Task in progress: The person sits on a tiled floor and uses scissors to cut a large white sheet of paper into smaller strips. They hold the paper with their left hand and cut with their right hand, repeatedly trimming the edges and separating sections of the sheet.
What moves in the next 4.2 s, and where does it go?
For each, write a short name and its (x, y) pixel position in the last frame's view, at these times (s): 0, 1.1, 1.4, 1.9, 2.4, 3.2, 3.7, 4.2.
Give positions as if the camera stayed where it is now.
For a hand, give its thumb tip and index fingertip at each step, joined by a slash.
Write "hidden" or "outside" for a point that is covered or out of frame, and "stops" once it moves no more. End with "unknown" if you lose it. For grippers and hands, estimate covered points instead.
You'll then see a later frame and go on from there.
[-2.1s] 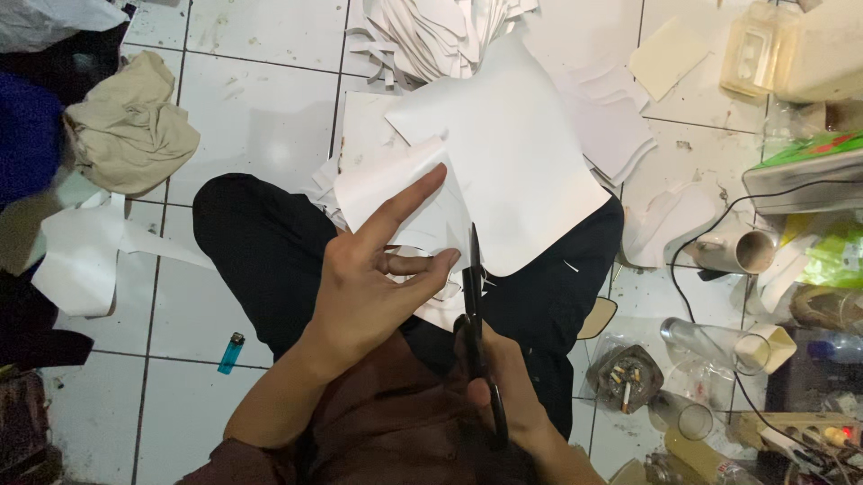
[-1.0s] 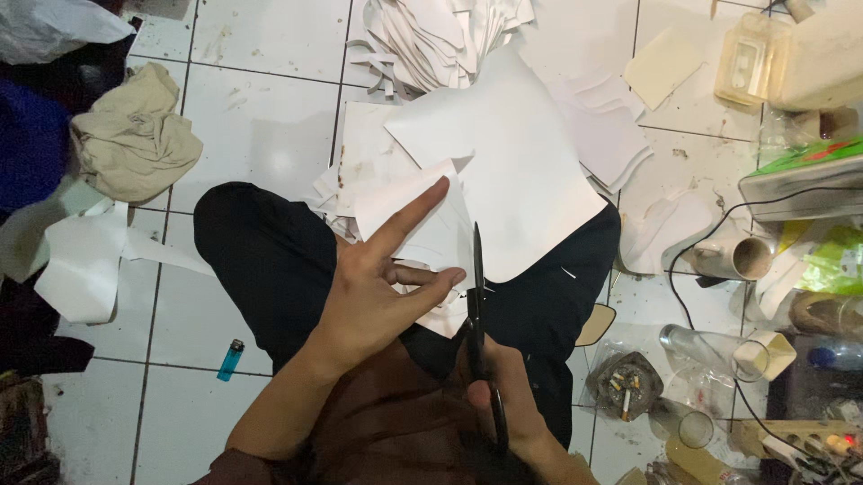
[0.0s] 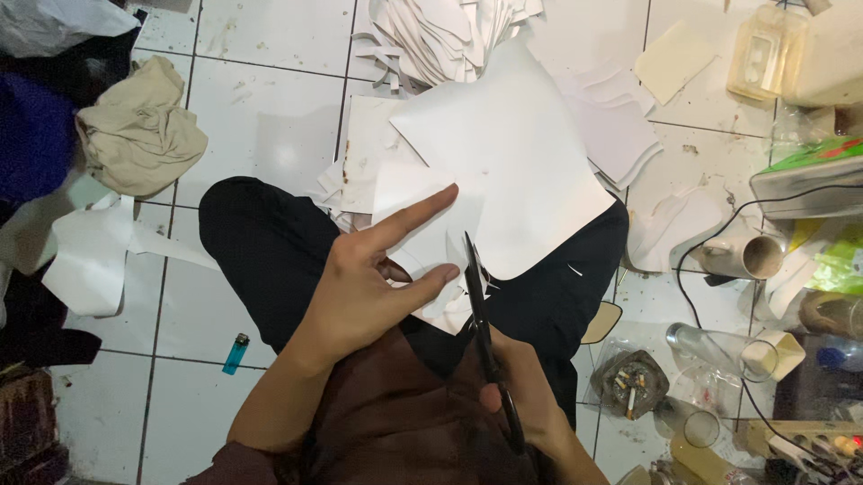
large black scissors: (481, 327) (497, 350) (483, 341) (491, 341) (498, 352) (503, 341) (493, 299) (493, 299)
long curved white paper piece: (429, 229) (423, 230) (428, 219) (433, 230) (427, 236) (422, 235) (432, 242) (436, 247)
left hand: (450, 274)/(449, 199) (419, 273)/(429, 198) (447, 284)/(448, 201) (455, 288)/(443, 199) (449, 290)/(439, 198) (450, 291)/(431, 204) (457, 305)/(439, 208) (461, 308)/(445, 220)
right hand: (496, 397)/(448, 340) (518, 415)/(488, 402) (516, 411)/(475, 389) (521, 420)/(485, 403) (501, 399)/(499, 390) (484, 391)/(509, 396) (490, 452)/(480, 477) (456, 467)/(442, 460)

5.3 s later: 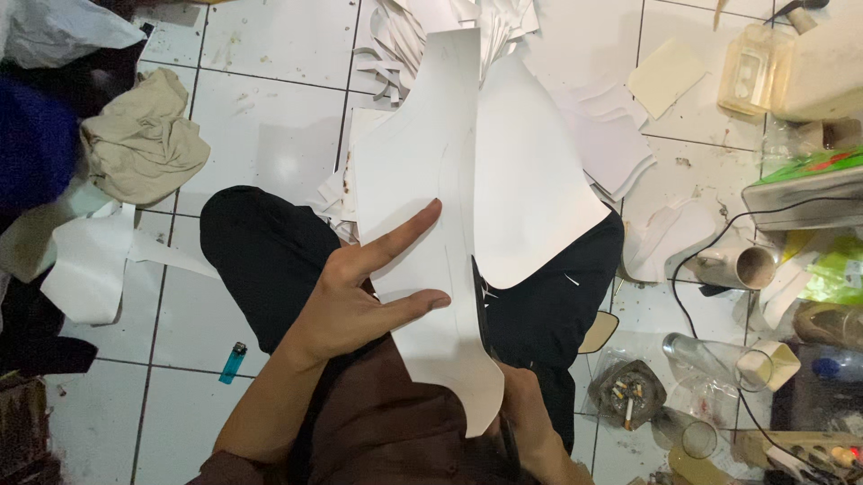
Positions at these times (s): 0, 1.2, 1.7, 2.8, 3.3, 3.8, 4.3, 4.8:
large black scissors: (483, 313) (491, 335) (491, 333) hidden hidden (499, 275) (488, 323) (486, 318)
long curved white paper piece: (429, 249) (445, 281) (439, 279) (448, 330) (457, 344) (461, 336) (446, 277) (446, 277)
left hand: (445, 309)/(431, 217) (457, 310)/(448, 233) (453, 313)/(439, 236) (456, 301)/(449, 238) (466, 316)/(453, 249) (466, 307)/(453, 236) (436, 309)/(465, 252) (440, 309)/(467, 249)
right hand: (478, 405)/(481, 404) (472, 387)/(484, 399) (482, 399)/(486, 411) unknown

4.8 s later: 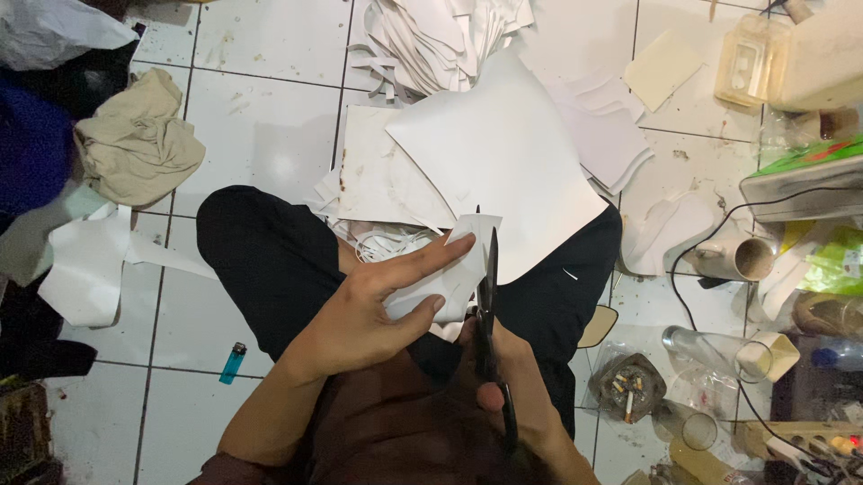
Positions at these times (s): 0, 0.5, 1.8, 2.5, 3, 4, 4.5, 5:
large black scissors: (485, 317) (488, 315) (577, 271) (584, 229) (592, 243) (485, 312) (480, 294) (479, 299)
long curved white paper piece: (445, 276) (442, 277) (427, 29) outside outside hidden hidden hidden
large white paper sheet: (499, 162) (499, 162) (499, 162) (506, 163) (496, 159) (484, 155) (479, 161) (478, 161)
left hand: (439, 308)/(465, 248) (443, 308)/(465, 248) (461, 56)/(437, 19) (466, 180)/(465, 148) (436, 226)/(469, 245) (460, 227)/(442, 170) (462, 256)/(456, 215) (459, 256)/(455, 218)
right hand: (465, 363)/(465, 354) (494, 391)/(478, 387) (555, 278)/(551, 287) (547, 247)/(566, 258) (526, 250)/(561, 256) (491, 339)/(466, 343) (479, 318)/(462, 328) (475, 316)/(471, 353)

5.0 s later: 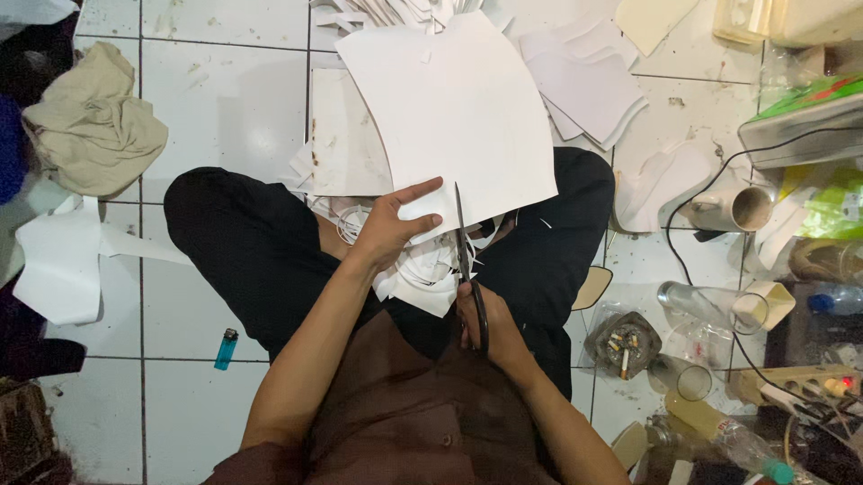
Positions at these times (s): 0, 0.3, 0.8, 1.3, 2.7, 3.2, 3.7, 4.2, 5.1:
large black scissors: (467, 269) (462, 268) (457, 260) (453, 264) (447, 220) (448, 204) (445, 192) (433, 167) (421, 152)
large white paper sheet: (456, 121) (449, 123) (441, 129) (441, 128) (435, 130) (435, 122) stops
left hand: (442, 227)/(437, 186) (437, 215)/(431, 177) (435, 219)/(427, 181) (426, 197)/(414, 162) (420, 193)/(406, 156) (416, 173)/(398, 139) (412, 171)/(394, 139) (403, 154)/(382, 122) (389, 136)/(364, 105)
right hand: (463, 288)/(461, 324) (453, 296)/(461, 332) (457, 272)/(452, 315) (443, 287)/(455, 322) (443, 248)/(454, 281) (443, 225)/(456, 260) (444, 218)/(458, 249) (435, 181)/(449, 221) (418, 161)/(443, 208)

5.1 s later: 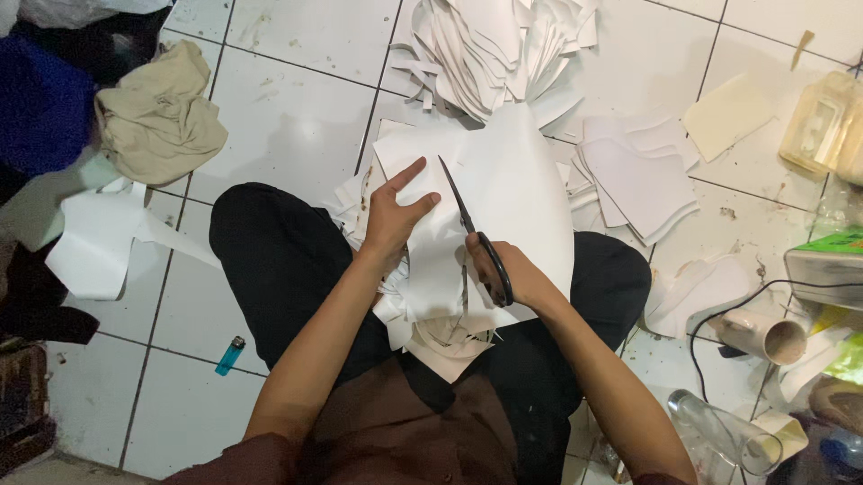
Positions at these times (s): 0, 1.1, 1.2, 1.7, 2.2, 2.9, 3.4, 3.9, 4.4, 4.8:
large black scissors: (471, 228) (468, 221) (487, 248) (502, 383) (505, 438) (505, 428) (509, 484) (519, 431) (520, 418) (544, 402)
large white paper sheet: (492, 209) (515, 237) stops
flared white paper strip: hidden (406, 202) (399, 200) (441, 326) (465, 378) (466, 377) (480, 409) (490, 406) (492, 410) (426, 375)
left hand: (442, 205)/(424, 167) (410, 203)/(408, 179) (401, 214)/(383, 165) (439, 328)/(428, 339) (457, 384)/(432, 399) (464, 388)/(461, 382) (494, 366)/(462, 366) (496, 362)/(481, 355) (497, 371)/(481, 367) (415, 310)/(401, 335)
right hand: (466, 238)/(479, 286) (458, 254)/(472, 270) (470, 295)/(483, 281) (495, 427)/(468, 386) outside/(494, 462) outside/(497, 471) outside/(451, 414) outside outside/(446, 431) (555, 437)/(502, 447)

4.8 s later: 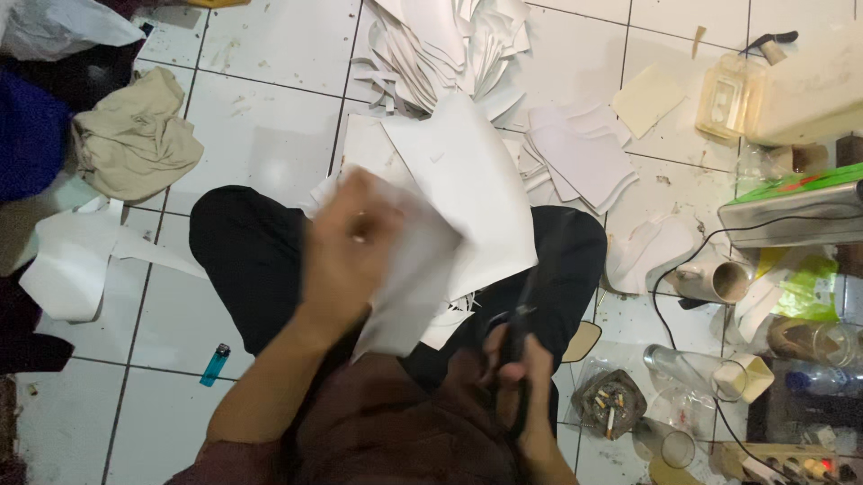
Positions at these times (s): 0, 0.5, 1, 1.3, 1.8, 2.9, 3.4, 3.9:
large black scissors: (520, 318) (549, 253) (555, 254) (495, 305) (470, 322) stops
flared white paper strip: (411, 269) (429, 251) (418, 202) (384, 192) (404, 198) (409, 207) (420, 221) (420, 221)
left hand: (396, 217)/(387, 231) (482, 282)/(465, 286) (457, 279)/(440, 220) (423, 236)/(398, 179) (450, 259)/(427, 196) (451, 257)/(432, 192) (461, 276)/(443, 206) (460, 281)/(439, 195)
right hand: (534, 343)/(490, 367) (479, 290)/(496, 278) (476, 296)/(494, 287) (493, 371)/(456, 328) (470, 394)/(455, 377) (468, 389)/(465, 393) (448, 365)/(455, 389) (467, 393)/(459, 391)

